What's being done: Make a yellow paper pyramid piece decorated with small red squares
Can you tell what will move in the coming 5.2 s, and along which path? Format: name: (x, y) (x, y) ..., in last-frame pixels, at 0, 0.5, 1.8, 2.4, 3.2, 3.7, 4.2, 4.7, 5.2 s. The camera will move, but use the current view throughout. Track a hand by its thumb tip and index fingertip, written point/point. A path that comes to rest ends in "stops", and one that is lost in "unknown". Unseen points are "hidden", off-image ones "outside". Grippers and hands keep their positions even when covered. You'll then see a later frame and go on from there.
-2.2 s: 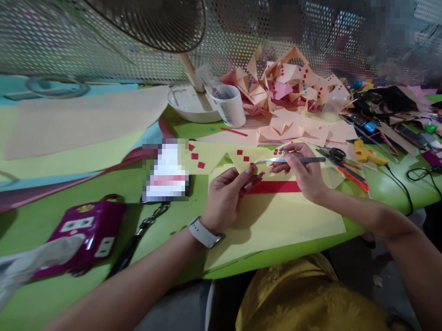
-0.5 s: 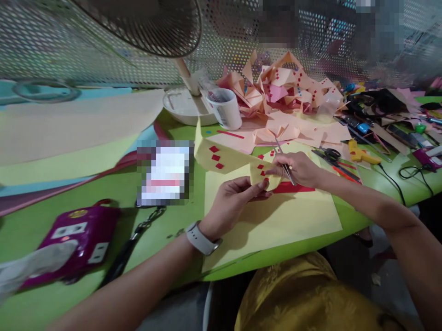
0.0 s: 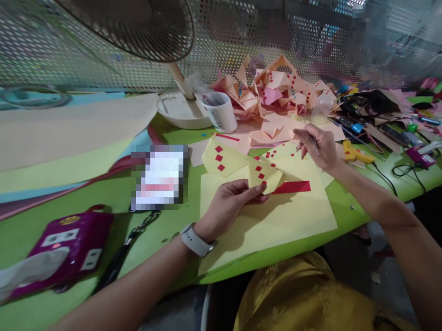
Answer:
folded yellow paper with red squares: (243, 163) (239, 168) (239, 171) (239, 173) (235, 173) (238, 172) (235, 174) (242, 150) (305, 72)
metal tweezers: (314, 142) (281, 168) (280, 170) (280, 168) (344, 125) (344, 137) (282, 167) (296, 161) (328, 96)
left hand: (267, 188)/(259, 194) (269, 189)/(264, 189) (267, 186)/(264, 190) (269, 193)/(268, 192) (269, 188)/(266, 191) (269, 187)/(267, 182) (268, 187)/(267, 181) (262, 180)/(261, 171) (259, 178)/(259, 173)
right hand: (293, 136)/(294, 147) (262, 184)/(272, 179) (263, 179)/(273, 177) (263, 181)/(277, 176) (329, 125)/(334, 133) (325, 137)/(327, 129) (263, 176)/(271, 178) (273, 162)/(281, 167) (318, 87)/(319, 99)

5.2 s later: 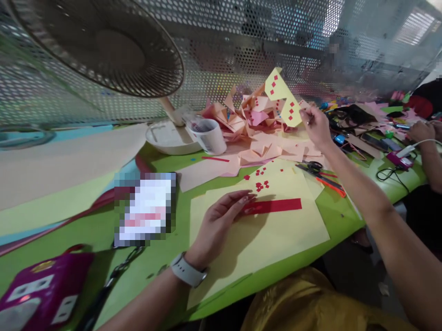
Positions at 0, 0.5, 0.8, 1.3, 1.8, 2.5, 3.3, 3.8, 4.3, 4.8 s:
folded yellow paper with red squares: (285, 97) (283, 107) (284, 114) stops
metal tweezers: (309, 115) (302, 113) (279, 155) (279, 194) (305, 173) (308, 162) (291, 143) (307, 156) (306, 187) (320, 166)
folded peach paper with red squares: (268, 149) (268, 149) (268, 149) (268, 149) (268, 149) (268, 149) (260, 148) (278, 163) (269, 203) (262, 186)
left hand: (249, 197)/(250, 192) (247, 198)/(248, 193) (247, 196)/(246, 186) (256, 212)/(260, 211) (246, 203)/(245, 216) (249, 205)/(245, 217) (246, 199)/(249, 211) (206, 179)/(247, 179) (226, 185)/(254, 194) (243, 198)/(238, 195)
right hand: (299, 108)/(301, 118) (291, 106)/(286, 108) (296, 127)/(275, 147) (256, 196)/(260, 211) (294, 172)/(285, 172) (297, 165)/(294, 162) (278, 135)/(277, 142) (293, 161)/(296, 160) (300, 212)/(307, 208) (308, 171)/(312, 172)

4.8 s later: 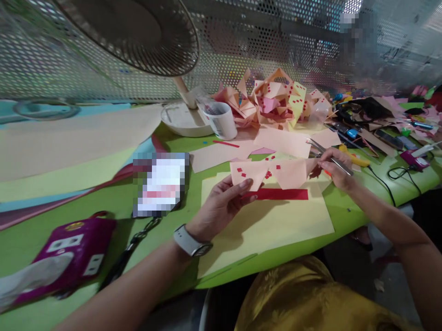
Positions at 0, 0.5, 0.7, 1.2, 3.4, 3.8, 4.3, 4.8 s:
metal tweezers: (331, 158) (300, 174) (298, 180) (308, 175) hidden (299, 175) (310, 157) (307, 147)
folded peach paper with red squares: (271, 174) (253, 173) (254, 172) (236, 171) (266, 108) stops
wide red paper strip: (276, 194) (276, 194) (276, 194) (276, 194) (276, 194) (275, 192) (271, 163) (282, 144)
left hand: (252, 182)/(248, 179) (253, 190)/(246, 166) (248, 187)/(247, 167) (249, 178)/(238, 167) (268, 214)/(274, 189) (267, 210)/(266, 183) (251, 186)/(249, 157) (271, 227)/(264, 181)
right hand: (319, 162)/(322, 164) (290, 187)/(293, 185) (291, 192)/(293, 193) (301, 185)/(298, 188) unknown

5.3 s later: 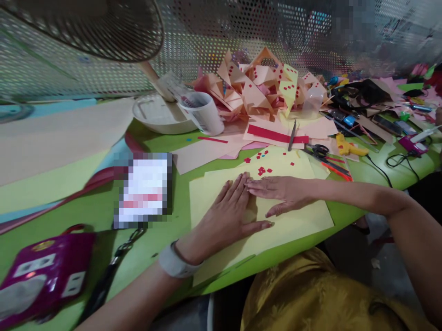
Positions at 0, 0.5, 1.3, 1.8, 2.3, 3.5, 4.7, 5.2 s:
bunch of small red paper squares: (263, 165) (265, 152) stops
large yellow paper sheet: (260, 214) (260, 214) (260, 214) (260, 214) (265, 210) (242, 203) (238, 190) (238, 190)
right hand: (266, 217)/(246, 192) (266, 172)/(253, 154) (270, 184)/(261, 159) (313, 235)/(294, 208) (322, 218)/(304, 211) (270, 188)/(263, 172) (283, 222)/(264, 195) (281, 222)/(263, 193)

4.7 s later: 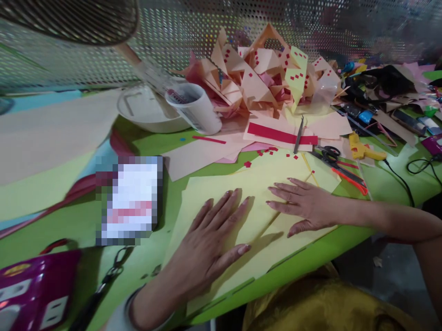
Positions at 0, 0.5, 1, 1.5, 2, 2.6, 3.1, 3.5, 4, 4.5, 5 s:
left hand: (247, 246)/(250, 202) (245, 254)/(250, 205) (244, 255)/(250, 207) (237, 248)/(249, 207) (238, 251)/(247, 209) (245, 255)/(247, 206) (237, 252)/(246, 208) (235, 250)/(244, 208) (235, 249)/(246, 207) (236, 250)/(246, 209) (250, 253)/(248, 204)
right hand: (287, 236)/(267, 204) (285, 235)/(266, 202) (282, 233)/(266, 202) (280, 234)/(264, 201) (283, 237)/(265, 200) (285, 237)/(267, 201) (282, 236)/(266, 202) (281, 236)/(265, 202) (281, 238)/(265, 203) (282, 235)/(270, 192) (287, 232)/(274, 191)

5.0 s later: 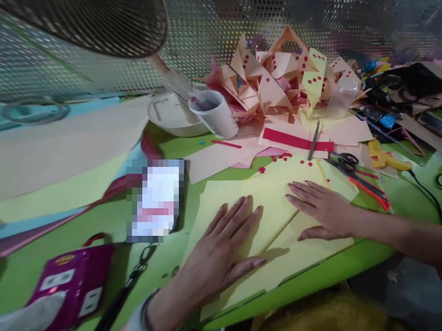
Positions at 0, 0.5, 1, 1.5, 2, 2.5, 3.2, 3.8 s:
left hand: (261, 261)/(262, 211) (259, 246)/(263, 209) (254, 235)/(272, 214) (279, 216)/(290, 197) (278, 220)/(294, 203) (287, 231)/(297, 208) (257, 278)/(273, 247) (244, 294)/(257, 261)

